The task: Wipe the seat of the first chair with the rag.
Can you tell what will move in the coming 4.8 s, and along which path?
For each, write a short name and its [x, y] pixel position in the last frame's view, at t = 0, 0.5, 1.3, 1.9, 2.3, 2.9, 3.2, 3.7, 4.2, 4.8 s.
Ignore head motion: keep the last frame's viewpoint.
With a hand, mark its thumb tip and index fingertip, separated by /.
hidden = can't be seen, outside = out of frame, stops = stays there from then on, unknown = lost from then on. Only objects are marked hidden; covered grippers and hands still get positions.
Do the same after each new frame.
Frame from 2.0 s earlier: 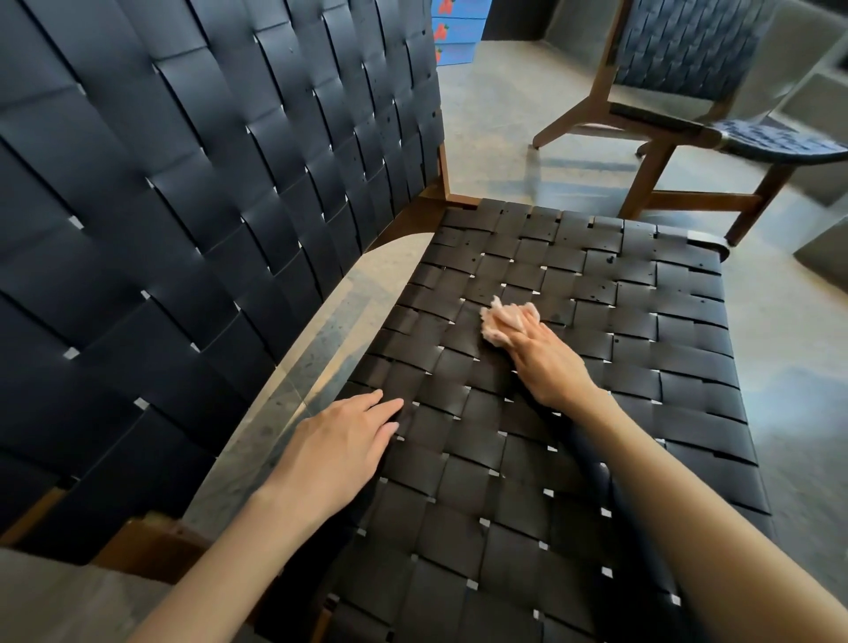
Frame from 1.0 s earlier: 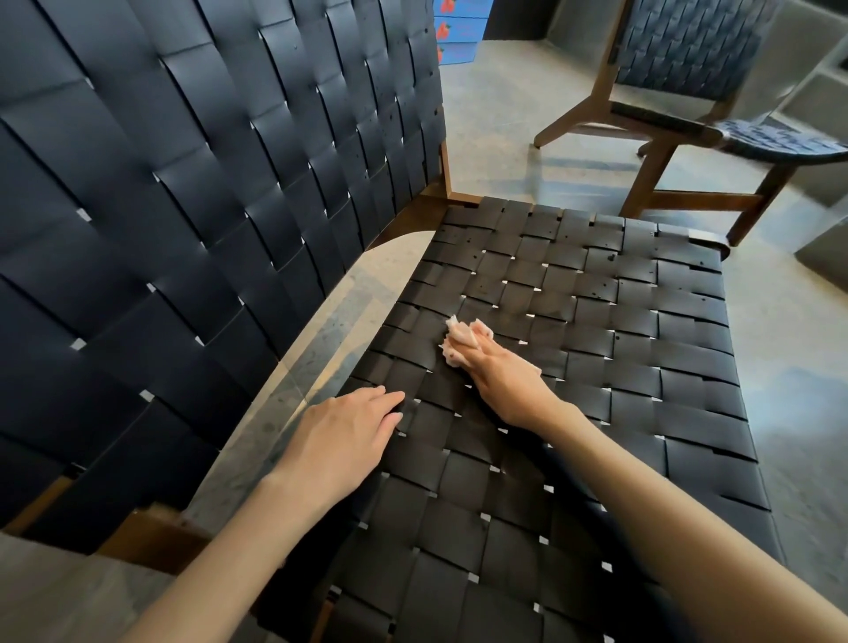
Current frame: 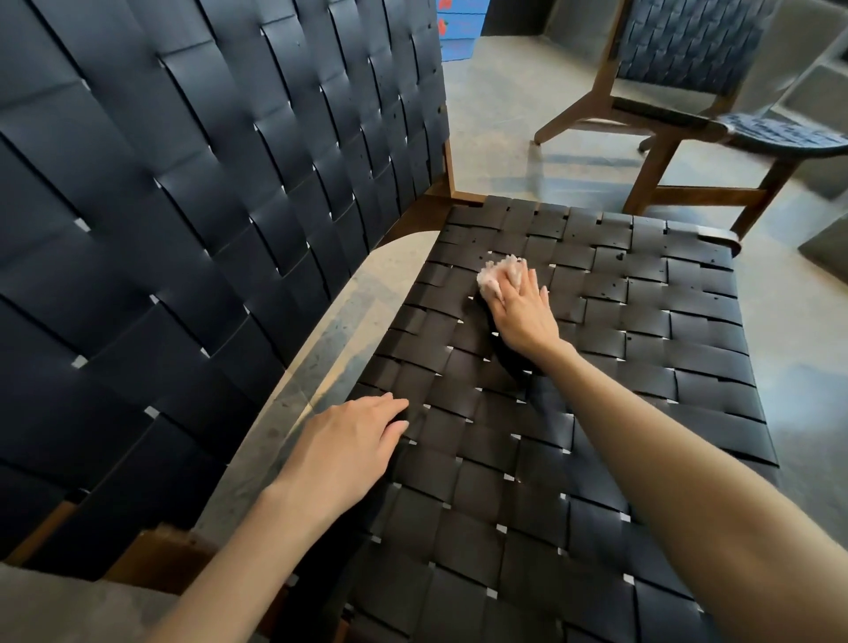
pink patterned rag: [501, 276] [446, 328] [374, 385] [341, 500] [320, 480] [262, 528] [263, 533] [268, 533] [258, 528] [270, 522]
left hand: [405, 410]/[411, 382] [407, 413]/[412, 385] [353, 480]/[367, 427] [286, 572]/[325, 503] outside/[284, 584] outside/[264, 611] outside/[257, 621] outside/[251, 620] outside/[250, 620] outside/[249, 619]
right hand: [493, 290]/[496, 264] [451, 343]/[430, 326] [384, 405]/[359, 392] [362, 527]/[323, 493] [326, 506]/[294, 484] [298, 548]/[242, 527] [271, 573]/[216, 555] [277, 574]/[245, 556] [248, 578]/[231, 544] [258, 563]/[233, 548]

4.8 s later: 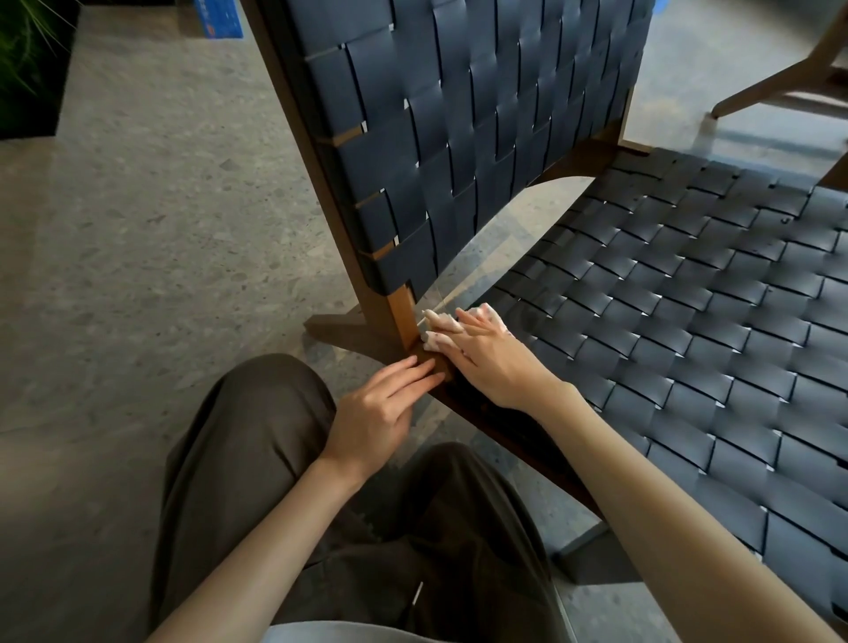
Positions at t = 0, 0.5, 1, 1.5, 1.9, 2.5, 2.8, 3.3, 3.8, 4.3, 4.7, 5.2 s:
pink patterned rag: [453, 325] [482, 321] [493, 339] [441, 318] [464, 326] [494, 386] [556, 328] [537, 323] [555, 325] [529, 312] [520, 310] [497, 280]
left hand: [408, 394]/[435, 372] [410, 395]/[438, 372] [404, 399]/[437, 372] [405, 398]/[436, 373] [407, 400]/[438, 373] [420, 385]/[441, 361] [461, 346]/[477, 317] [489, 344]/[493, 318] stops
right hand: [445, 343]/[424, 337] [470, 337]/[454, 323] [493, 360]/[471, 332] [434, 331]/[420, 327] [468, 340]/[449, 326] [496, 408]/[473, 375] [554, 341]/[542, 327] [526, 332]/[515, 315] [554, 334]/[533, 324] [546, 338]/[518, 306] [538, 337]/[509, 302] [493, 294]/[489, 261]

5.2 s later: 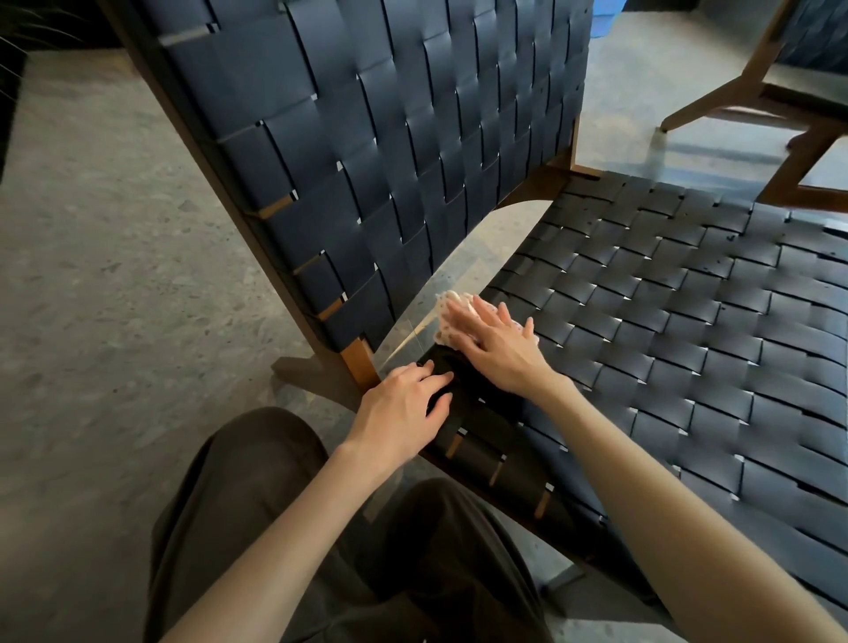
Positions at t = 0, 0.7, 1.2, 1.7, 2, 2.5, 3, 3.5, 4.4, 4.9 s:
pink patterned rag: [458, 317] [485, 296] [520, 312] [469, 343] [498, 312] [430, 362] [432, 354] [602, 423] [566, 368] [486, 361]
left hand: [447, 385]/[452, 359] [450, 384]/[456, 357] [456, 376]/[461, 345] [447, 384]/[452, 355] [428, 411]/[440, 380] [413, 425]/[425, 397] [413, 420]/[422, 396] [496, 393]/[499, 364] [472, 387]/[480, 364] [467, 367]/[473, 347]
right hand: [454, 333]/[449, 299] [496, 307]/[474, 285] [520, 323]/[507, 304] [484, 361]/[459, 331] [508, 328]/[479, 299] [453, 383]/[418, 351] [441, 382]/[414, 350] [617, 451]/[581, 424] [581, 377]/[554, 362] [505, 370]/[473, 345]

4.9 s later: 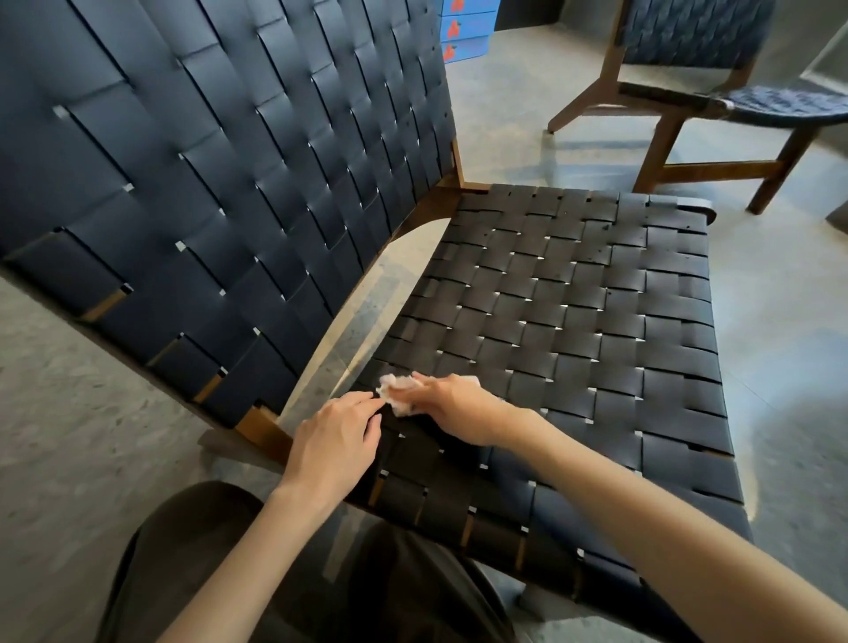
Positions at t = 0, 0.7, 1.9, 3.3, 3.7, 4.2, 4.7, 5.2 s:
pink patterned rag: [403, 392] [550, 267] [488, 219] [455, 222] [451, 235] [477, 219] [498, 201] [466, 200]
left hand: [379, 406]/[385, 382] [456, 310]/[455, 283] [473, 304]/[463, 262] stops
right hand: [422, 397]/[388, 380] [553, 285]/[543, 254] [497, 234]/[481, 206] [470, 231]/[442, 216] [472, 244]/[441, 230] [497, 237]/[467, 210] [515, 217]/[493, 190] [468, 211]/[448, 196]

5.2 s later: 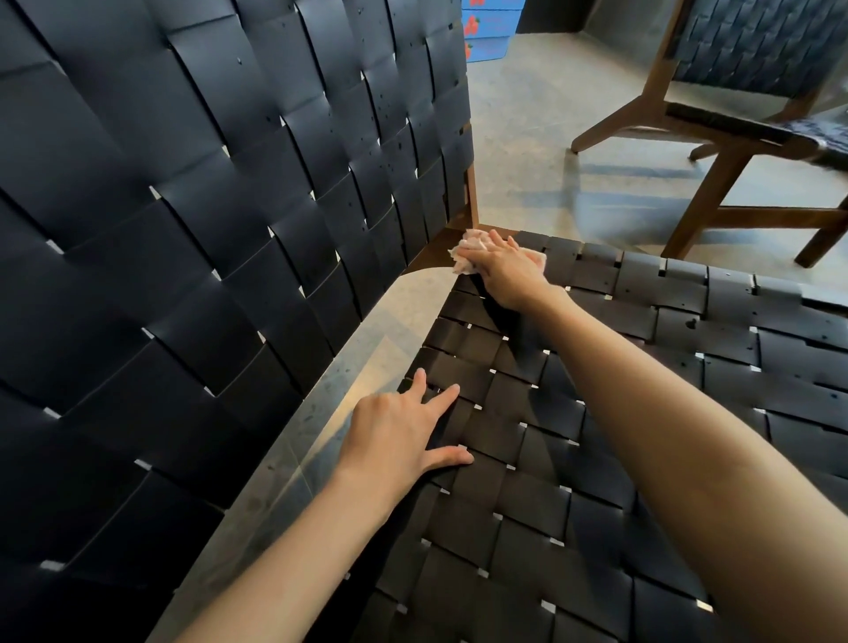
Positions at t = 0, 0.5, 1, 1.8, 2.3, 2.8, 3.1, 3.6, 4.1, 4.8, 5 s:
pink patterned rag: [480, 251] [622, 265] [532, 258] [559, 330] [608, 390] [603, 446] [738, 397] [805, 397] [821, 309] [705, 301] [814, 307]
left hand: [484, 451]/[473, 367] [475, 438]/[464, 367] [493, 447]/[458, 375] [490, 442]/[459, 377] [561, 484]/[526, 416] [546, 525]/[519, 451] [548, 528]/[520, 451] [575, 496]/[555, 428] [580, 473]/[561, 404] stops
right hand: [482, 267]/[455, 243] [636, 294]/[609, 250] [536, 283]/[509, 243] [570, 351]/[537, 322] [623, 434]/[576, 394] [631, 501]/[567, 443] [746, 444]/[699, 382] [820, 457]/[776, 383] [795, 327]/[827, 288] [699, 335]/[686, 282] [801, 342]/[825, 285]

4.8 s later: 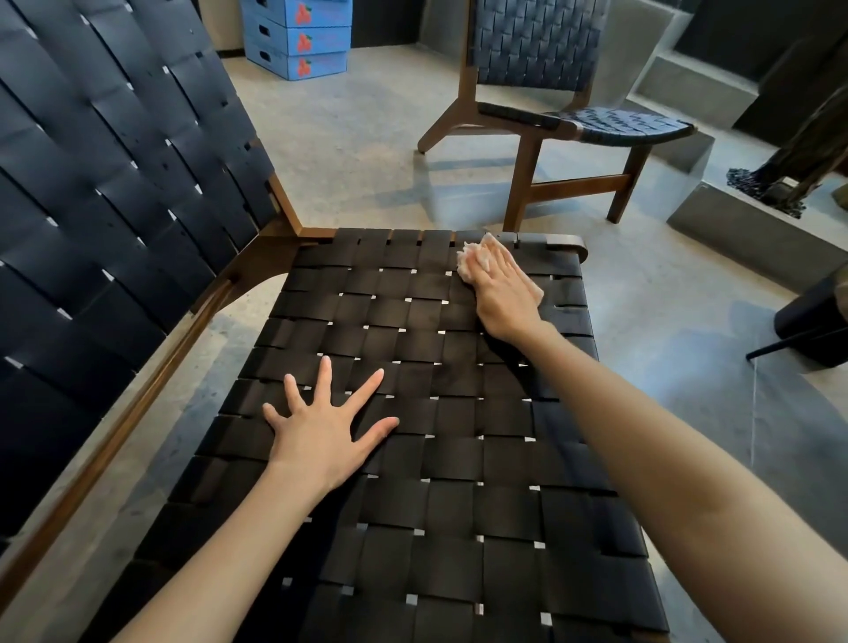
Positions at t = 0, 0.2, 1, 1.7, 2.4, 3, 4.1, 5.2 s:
pink patterned rag: [482, 260] [553, 249] [495, 236] [499, 237] [498, 273] [563, 264] [392, 404] [396, 527]
left hand: [393, 419]/[377, 364] [394, 418]/[377, 365] [394, 419]/[377, 364] [392, 417]/[375, 365] [393, 418]/[375, 365] [393, 417]/[375, 364] [346, 451]/[338, 403] [276, 450]/[291, 437]
right hand: [485, 287]/[467, 247] [551, 277]/[557, 231] [503, 263]/[488, 222] [502, 260]/[497, 218] [499, 292]/[493, 250] [560, 287]/[566, 246] [404, 427]/[371, 399] [529, 503]/[549, 509]

